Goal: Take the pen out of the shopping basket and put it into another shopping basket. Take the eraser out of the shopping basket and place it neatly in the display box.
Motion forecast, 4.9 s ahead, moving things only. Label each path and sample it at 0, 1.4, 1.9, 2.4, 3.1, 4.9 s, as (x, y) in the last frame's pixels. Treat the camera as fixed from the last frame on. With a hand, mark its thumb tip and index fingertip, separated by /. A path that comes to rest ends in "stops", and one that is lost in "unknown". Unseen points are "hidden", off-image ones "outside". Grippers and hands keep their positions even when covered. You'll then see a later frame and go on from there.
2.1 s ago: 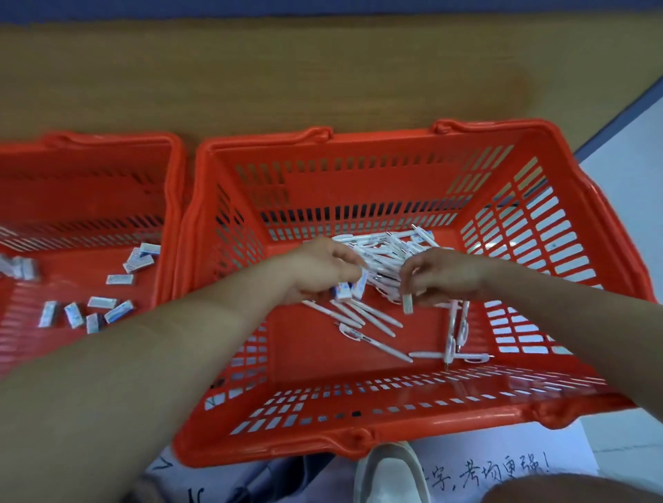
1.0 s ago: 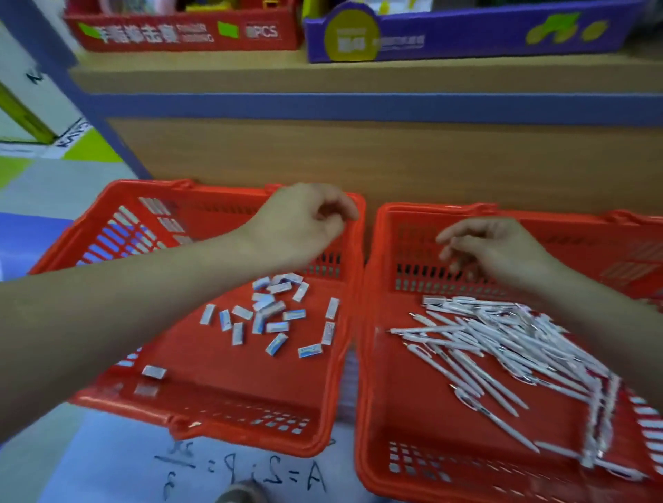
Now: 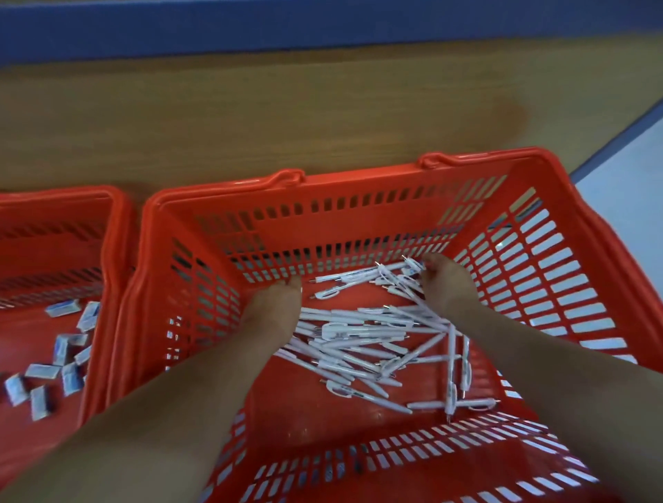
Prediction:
pile of white pens: (373, 330) (368, 344) (393, 329) stops
blue and white Pilot eraser: hidden hidden hidden outside (22, 438) hidden
left hand: (278, 298)/(294, 279) (301, 352)/(330, 338) unknown
right hand: (428, 269)/(423, 259) (391, 294)/(401, 290) unknown

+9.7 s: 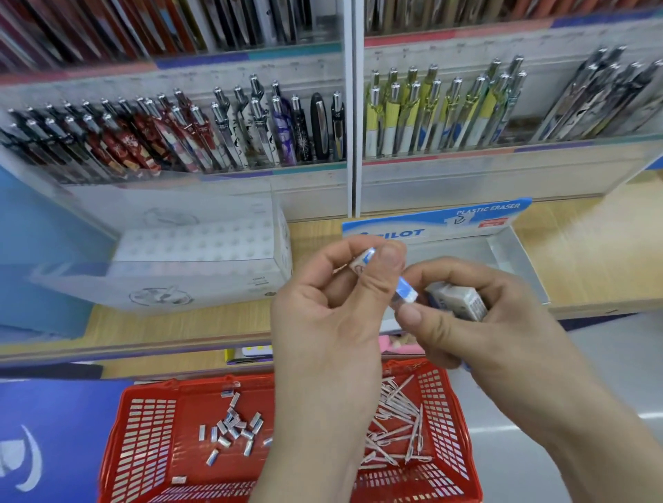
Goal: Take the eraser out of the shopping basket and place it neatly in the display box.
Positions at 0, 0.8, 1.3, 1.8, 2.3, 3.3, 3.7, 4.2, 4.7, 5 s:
handful of Pilot erasers: (459, 302) (438, 275) (434, 276) (406, 271) (435, 270) (436, 277) (417, 279) (421, 277) (448, 298) hidden
blue and white Pilot eraser: (385, 276) (379, 268) (379, 278) (371, 272) stops
blue and white Pilot eraser: hidden hidden hidden hidden hidden hidden hidden hidden (418, 284) (388, 267)
left hand: (419, 253)/(403, 251) (379, 281)/(389, 268) (362, 276)/(372, 263) (355, 278)/(359, 252) (354, 274)/(358, 249) (378, 306)/(382, 287) (371, 289)/(371, 268) (373, 285)/(374, 271) (450, 305)/(439, 247) (384, 260)/(379, 256)
right hand: (388, 320)/(389, 301) (374, 292)/(388, 280) (383, 288)/(380, 267) (375, 277)/(377, 259) (401, 244)/(390, 238) (385, 285)/(390, 283) (382, 290)/(381, 272) (398, 283)/(392, 282) (423, 266)/(387, 239) (420, 279)/(395, 262)

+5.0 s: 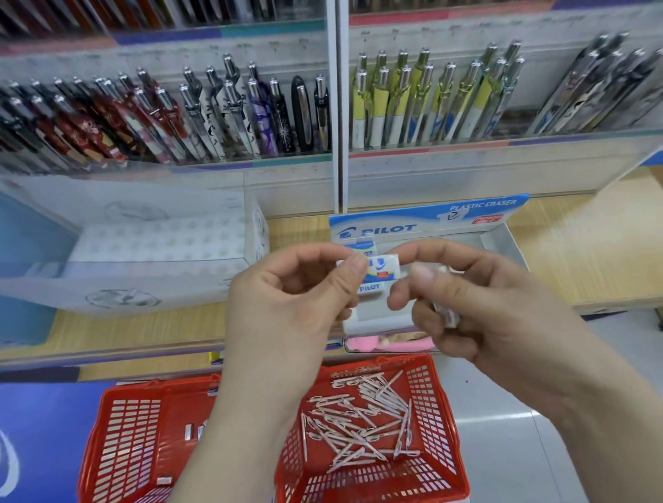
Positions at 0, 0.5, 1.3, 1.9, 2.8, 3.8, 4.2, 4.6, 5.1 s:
blue and white Pilot eraser: (375, 270) (379, 282) (396, 244) stops
blue and white Pilot eraser: (445, 309) (420, 322) (440, 249) (443, 246) (408, 280) (402, 260) (402, 259) hidden hidden
left hand: (370, 262)/(365, 257) (394, 285)/(384, 240) (354, 265)/(354, 241) (352, 263)/(349, 242) (395, 277)/(392, 289) (370, 281)/(359, 249) (366, 286)/(360, 249) (238, 424)/(271, 390) outside
right hand: (409, 284)/(382, 263) (387, 279)/(363, 279) (412, 242)/(417, 221) (426, 253)/(411, 230) (430, 297)/(411, 264) (406, 257)/(412, 249) (407, 256)/(409, 250) (386, 310)/(370, 309) outside

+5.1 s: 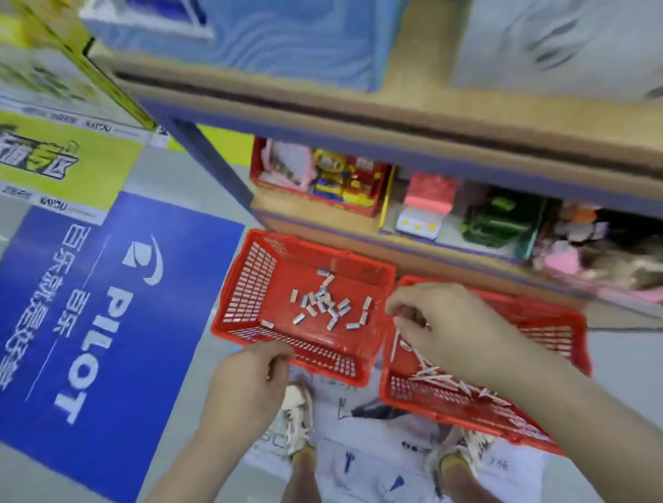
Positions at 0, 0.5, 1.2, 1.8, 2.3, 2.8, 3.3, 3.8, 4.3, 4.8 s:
handful of Pilot erasers: hidden hidden hidden hidden (286, 300) (341, 314) (552, 255) outside outside outside
handful of Pilot erasers: hidden hidden hidden hidden (311, 308) (400, 337) outside outside outside outside
blue and white Pilot eraser: hidden hidden hidden hidden (306, 299) (381, 310) outside outside outside outside
left hand: (279, 358)/(296, 356) (285, 324)/(287, 315) (302, 314)/(306, 301) (311, 313)/(305, 310) (292, 295)/(295, 297) (369, 303)/(364, 305) (653, 267)/(627, 239) outside outside outside
right hand: (397, 318)/(387, 315) (329, 326)/(333, 303) (331, 302)/(337, 302) (325, 313)/(332, 315) (303, 293)/(299, 295) (389, 290)/(390, 308) outside/(625, 249) outside outside outside

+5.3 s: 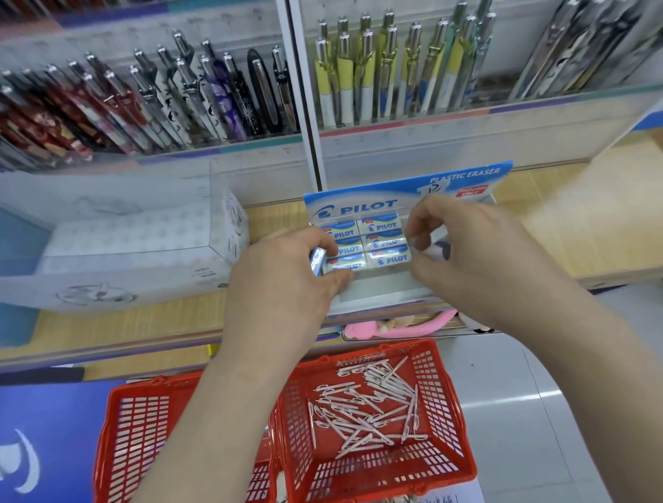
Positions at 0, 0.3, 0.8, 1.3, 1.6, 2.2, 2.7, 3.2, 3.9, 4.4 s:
handful of Pilot erasers: (318, 261) (339, 267) (318, 292) (312, 313) (288, 302) (293, 285) (295, 299) (277, 295) hidden hidden
handful of Pilot erasers: (442, 249) (424, 273) hidden hidden hidden hidden hidden hidden hidden hidden
blue and white Pilot eraser: hidden hidden (384, 271) (370, 288) (355, 281) (351, 284) stops
blue and white Pilot eraser: hidden hidden hidden hidden hidden hidden hidden (359, 271) (397, 282) (398, 276)
left hand: (357, 265)/(340, 247) (415, 254)/(406, 256) (374, 270)/(370, 279) (386, 308)/(389, 261) (347, 290)/(345, 269) (333, 274)/(334, 268) (314, 231)/(321, 226) (350, 264)/(352, 254) (390, 251)/(382, 292) (354, 285)/(346, 274)
right hand: (414, 253)/(411, 241) (407, 306)/(366, 220) (376, 301)/(388, 259) (379, 275)/(363, 283) (368, 297)/(368, 279) (361, 280)/(365, 275) (320, 313)/(299, 253) (345, 302)/(364, 270) (395, 304)/(391, 273) (402, 276)/(397, 256)

